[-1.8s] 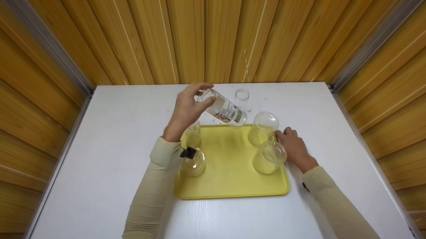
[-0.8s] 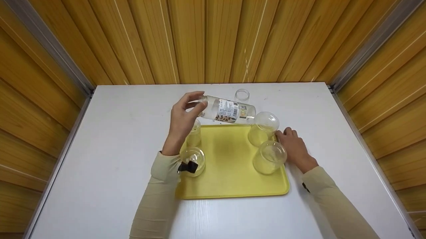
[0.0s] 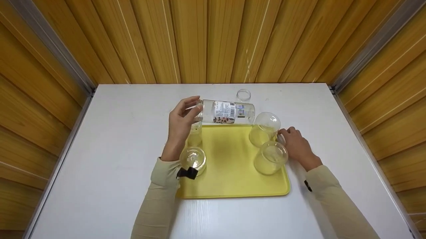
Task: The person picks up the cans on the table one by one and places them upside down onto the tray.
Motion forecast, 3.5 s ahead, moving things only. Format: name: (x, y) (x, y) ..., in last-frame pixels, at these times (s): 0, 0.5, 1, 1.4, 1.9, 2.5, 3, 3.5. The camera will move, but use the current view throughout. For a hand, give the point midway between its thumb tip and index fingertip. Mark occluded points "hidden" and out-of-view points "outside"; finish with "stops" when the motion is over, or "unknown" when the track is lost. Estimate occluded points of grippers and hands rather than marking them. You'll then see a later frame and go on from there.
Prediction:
right hand: (282, 139) (290, 121) (284, 107) (277, 105) (263, 107) (256, 110) stops

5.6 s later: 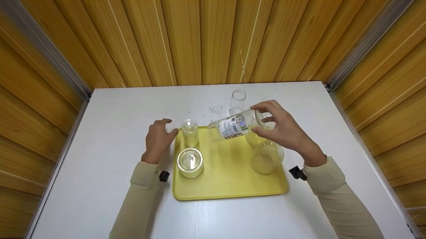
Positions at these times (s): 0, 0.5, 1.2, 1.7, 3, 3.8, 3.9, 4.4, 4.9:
tall clear jar with printed label: (236, 125) (236, 129) (237, 132) (237, 138) (230, 153) stops
left hand: (177, 127) (178, 132) (178, 138) stops
right hand: (256, 121) (254, 125) (251, 128) (248, 134) (232, 150) (231, 154) (231, 154) (229, 152) (226, 149)

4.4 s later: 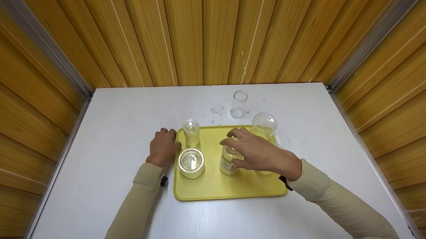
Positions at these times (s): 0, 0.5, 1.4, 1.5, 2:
right hand: (231, 154) (228, 152) (233, 122) (234, 120) (237, 107)

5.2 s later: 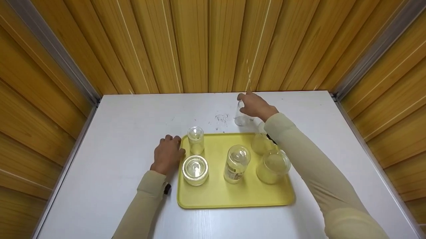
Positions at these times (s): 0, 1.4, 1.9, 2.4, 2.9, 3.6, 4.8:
left hand: (184, 147) (185, 147) (185, 147) (184, 147) (184, 147) (180, 136) (197, 112)
right hand: (243, 107) (249, 103) (254, 102) (257, 103) (259, 103) (264, 106) (266, 112)

